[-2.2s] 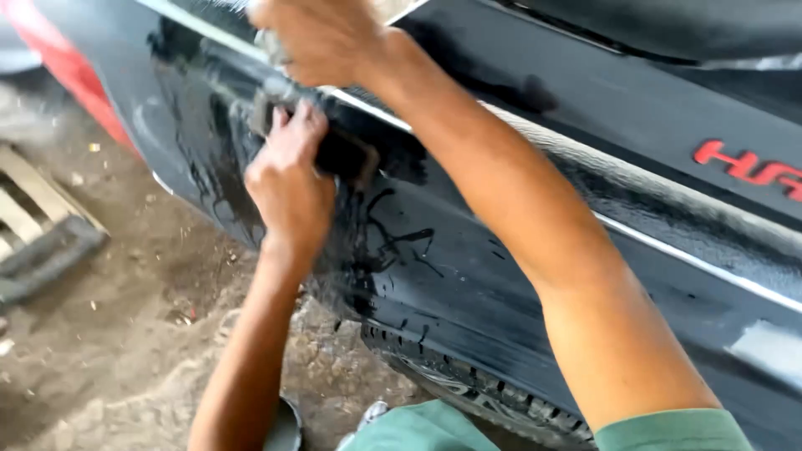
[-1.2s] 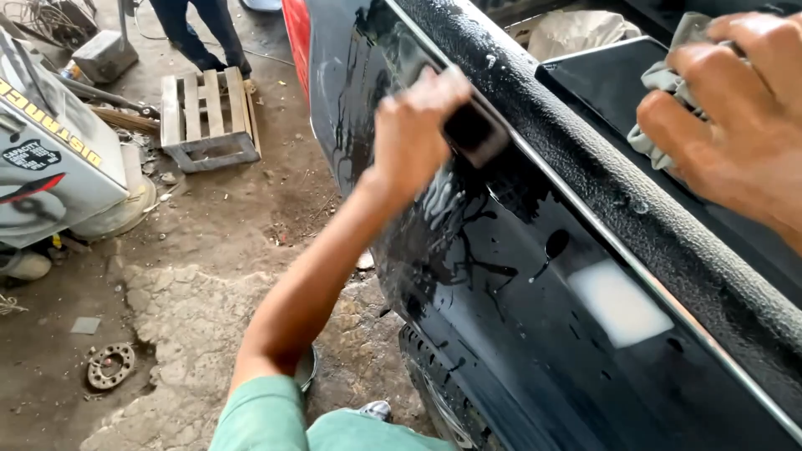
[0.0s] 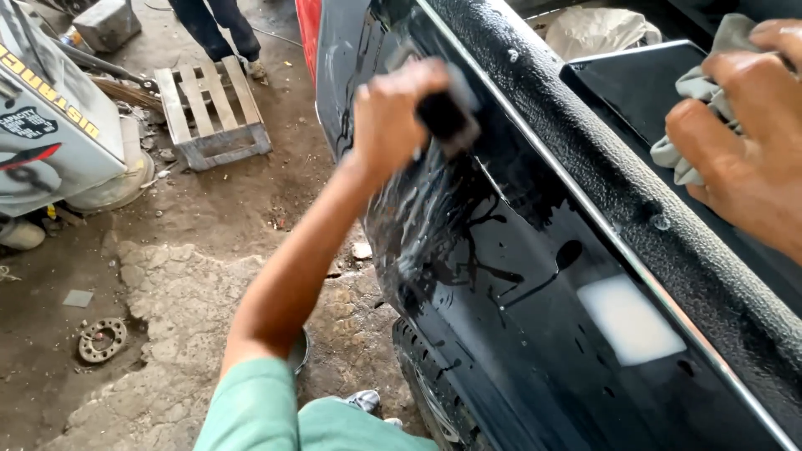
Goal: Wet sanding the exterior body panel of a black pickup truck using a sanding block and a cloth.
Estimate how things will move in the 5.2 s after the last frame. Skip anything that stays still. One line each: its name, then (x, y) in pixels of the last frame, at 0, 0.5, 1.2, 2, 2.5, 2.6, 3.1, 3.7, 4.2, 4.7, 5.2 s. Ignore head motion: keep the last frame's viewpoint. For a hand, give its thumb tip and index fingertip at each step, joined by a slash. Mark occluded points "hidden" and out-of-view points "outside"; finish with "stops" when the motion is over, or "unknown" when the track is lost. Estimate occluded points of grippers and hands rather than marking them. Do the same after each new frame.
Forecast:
dark rectangular sanding block: (435, 103) (456, 133) (466, 130) (456, 127) (446, 91) (468, 148) (430, 76) (450, 154) (426, 69) (464, 132) (455, 99)
left hand: (431, 95)/(447, 75) (445, 133)/(460, 106) (440, 120)/(476, 98) (451, 108)/(465, 100) (438, 81)/(451, 69) (452, 156)/(480, 126) (429, 91)/(445, 67) (451, 149)/(461, 132) (431, 85)/(439, 62) (443, 127)/(471, 111) (437, 86)/(469, 64)
right hand: (705, 180)/(687, 122) (708, 174)/(689, 122) (701, 167)/(685, 117) (709, 183)/(690, 122) (713, 173)/(691, 129) (715, 171)/(694, 122) (701, 169)/(695, 128) (701, 160)/(695, 120) (695, 155)/(692, 121) (714, 177)/(694, 116) (713, 189)/(694, 127)

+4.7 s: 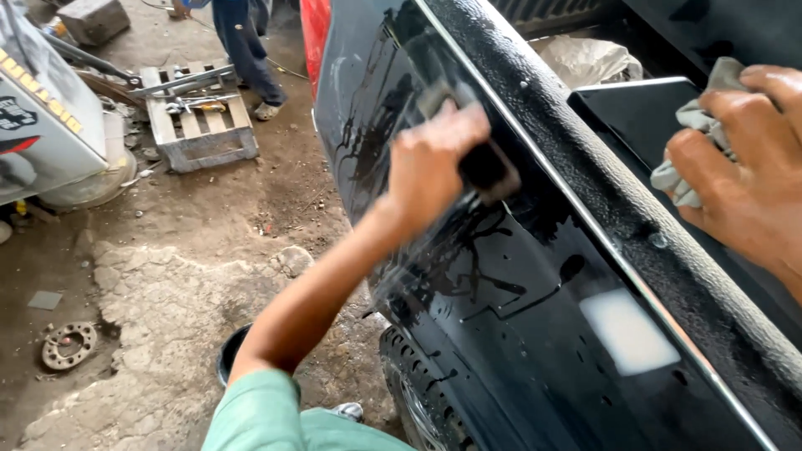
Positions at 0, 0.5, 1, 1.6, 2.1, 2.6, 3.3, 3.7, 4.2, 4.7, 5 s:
dark rectangular sanding block: (474, 148) (467, 117) (475, 121) (444, 86) (464, 169) (421, 115) (465, 142) (456, 117) (466, 119) (491, 183) (478, 163)
left hand: (454, 142)/(482, 129) (450, 104)/(482, 86) (454, 123)/(487, 100) (436, 100)/(462, 79) (451, 182)/(477, 156) (418, 114)/(430, 89) (451, 144)/(481, 123) (457, 115)/(477, 104) (458, 107)/(480, 92) (471, 149)/(502, 145) (457, 153)/(492, 138)
right hand: (700, 202)/(684, 147) (697, 213)/(683, 156) (694, 189)/(682, 156) (681, 182)/(689, 151) (691, 172)/(697, 149) (687, 187)/(693, 157) (676, 177)/(691, 155) (683, 185)/(683, 153) (669, 183)/(680, 154) (673, 183)/(682, 154) (671, 171)/(681, 150)

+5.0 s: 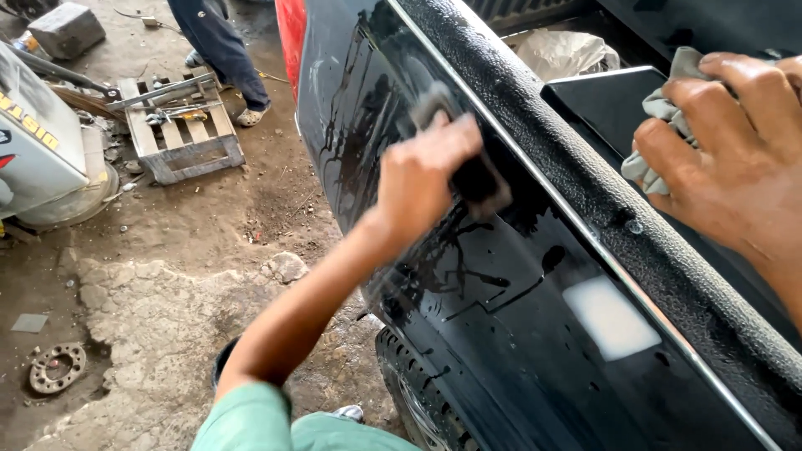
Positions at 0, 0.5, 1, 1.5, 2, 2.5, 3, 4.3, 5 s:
dark rectangular sanding block: (464, 158) (423, 144) (432, 107) (473, 162) (444, 98) (418, 80) (470, 154) (435, 95) (395, 88)
left hand: (443, 149)/(477, 133) (428, 145)/(443, 134) (424, 122)/(441, 85) (443, 170)/(481, 136) (420, 92)/(457, 65) (415, 101)/(416, 84) (437, 142)/(457, 110) (422, 105)/(427, 86) (386, 92)/(399, 65)
right hand: (651, 157)/(660, 135) (661, 170)/(667, 138) (684, 149)/(673, 132) (669, 172)/(667, 143) (651, 168)/(659, 139) (642, 165)/(655, 135) (637, 161)/(651, 138) (652, 170)/(652, 140) (677, 164)/(668, 137)

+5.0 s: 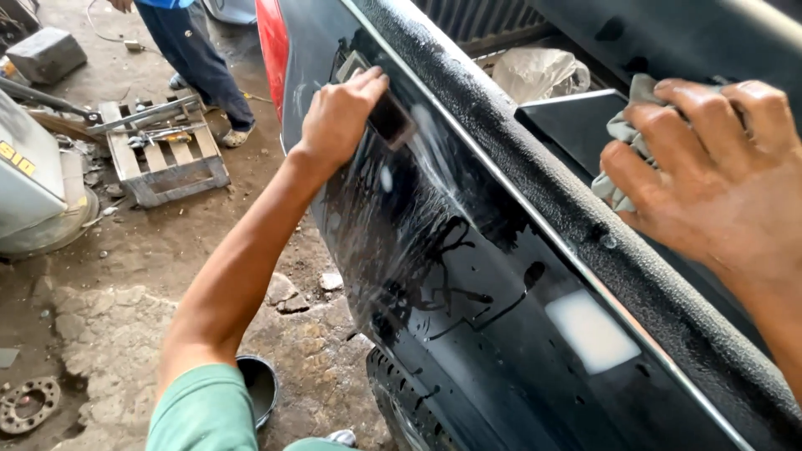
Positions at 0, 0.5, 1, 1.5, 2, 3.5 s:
dark rectangular sanding block: (378, 105) (423, 161) (423, 169) (412, 132) (344, 94) (351, 302)
light grey cloth: (627, 142) (638, 142) (639, 150) (608, 169) (485, 222) (417, 333)
left hand: (370, 109)/(381, 83) (401, 152)/(427, 117) (410, 167)/(432, 141) (412, 142)/(417, 114) (332, 96)/(344, 74) (338, 303)/(352, 282)
right hand: (641, 176)/(630, 153) (640, 182)/(636, 157) (636, 181)/(632, 163) (592, 182)/(601, 163) (468, 221)/(485, 217) (404, 302)/(414, 302)

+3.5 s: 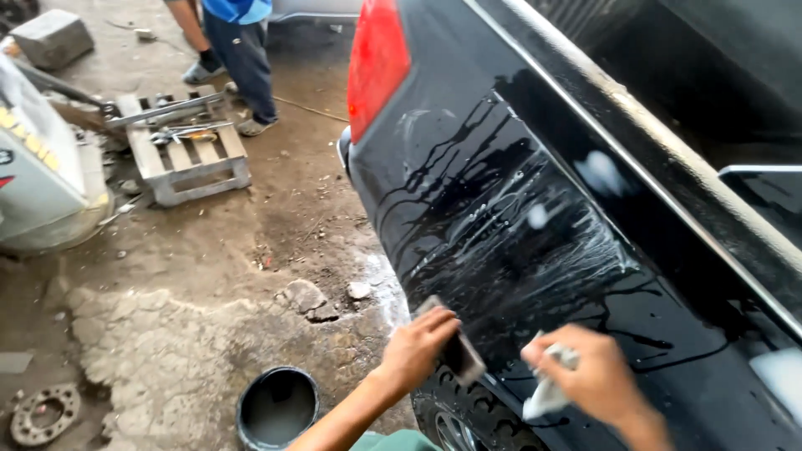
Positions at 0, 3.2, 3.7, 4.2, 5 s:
dark rectangular sanding block: (452, 342) (606, 409) (609, 413) (613, 417) (642, 437)
light grey cloth: (549, 382) outside outside outside outside
left hand: (435, 343)/(453, 321) (697, 249)/(612, 179) (637, 125)/(553, 88) (610, 75)/(521, 65) (674, 195)/(578, 154)
right hand: (532, 349)/(536, 347) (636, 448)/(619, 425) unknown

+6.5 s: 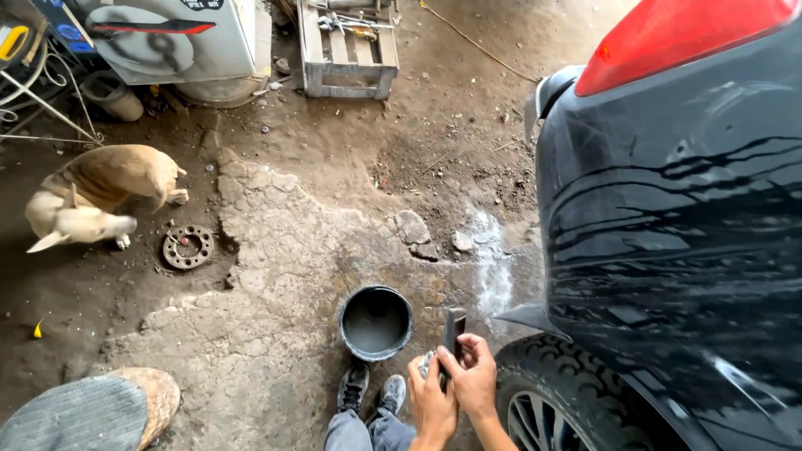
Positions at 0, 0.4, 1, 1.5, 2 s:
dark rectangular sanding block: (454, 341) (434, 320) (422, 324) (494, 310) (695, 325)
light grey cloth: (429, 366) (408, 375) (401, 354) (459, 331) (642, 283)
left hand: (453, 381)/(436, 353) (426, 380)/(403, 370) (402, 352)/(390, 351) (468, 322)/(454, 332) (665, 311)/(637, 281)
right hand: (443, 351)/(458, 342) (433, 323)/(435, 315) (418, 328)/(428, 318) (505, 310)/(486, 302) (688, 348)/(697, 313)

